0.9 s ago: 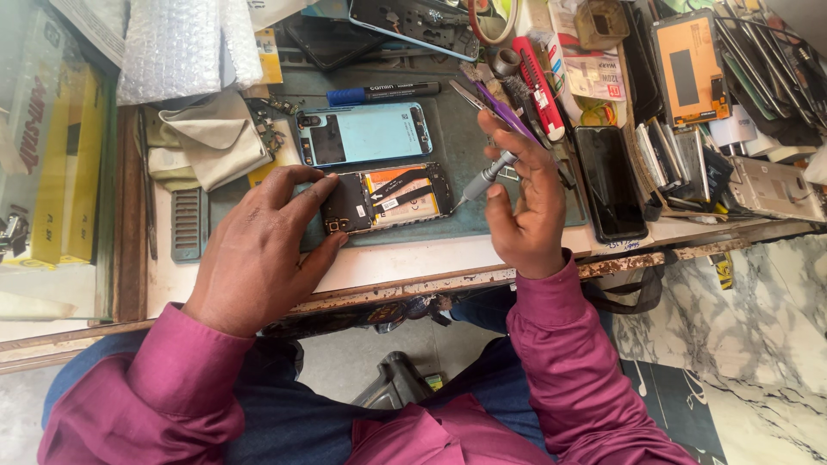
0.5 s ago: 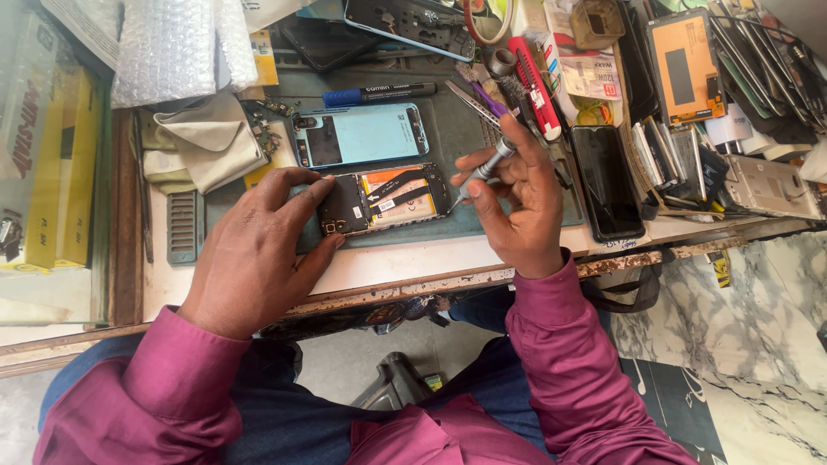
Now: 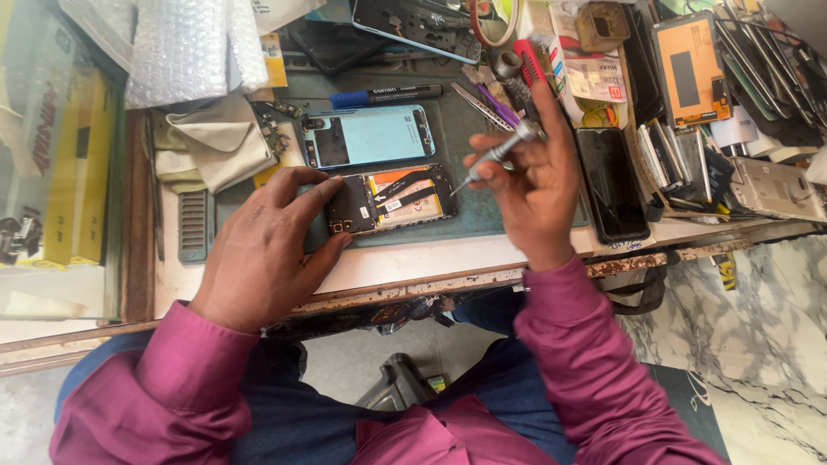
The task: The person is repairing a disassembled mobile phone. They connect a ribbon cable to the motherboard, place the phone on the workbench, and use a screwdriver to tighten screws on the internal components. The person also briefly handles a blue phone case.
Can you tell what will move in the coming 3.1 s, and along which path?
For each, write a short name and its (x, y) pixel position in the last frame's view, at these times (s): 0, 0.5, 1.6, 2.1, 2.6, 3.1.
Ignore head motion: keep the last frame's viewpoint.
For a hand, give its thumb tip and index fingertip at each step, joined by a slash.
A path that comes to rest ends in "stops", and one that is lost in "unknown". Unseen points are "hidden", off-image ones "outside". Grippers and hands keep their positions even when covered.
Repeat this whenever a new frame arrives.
small grey screwdriver: (495, 154) (432, 78) (464, 123) (468, 132) (466, 123) (461, 129)
right hand: (479, 165)/(530, 87) (422, 74)/(434, 59) (442, 141)/(455, 85) (448, 142)/(444, 106) (448, 138)/(445, 77) (463, 142)/(448, 68)

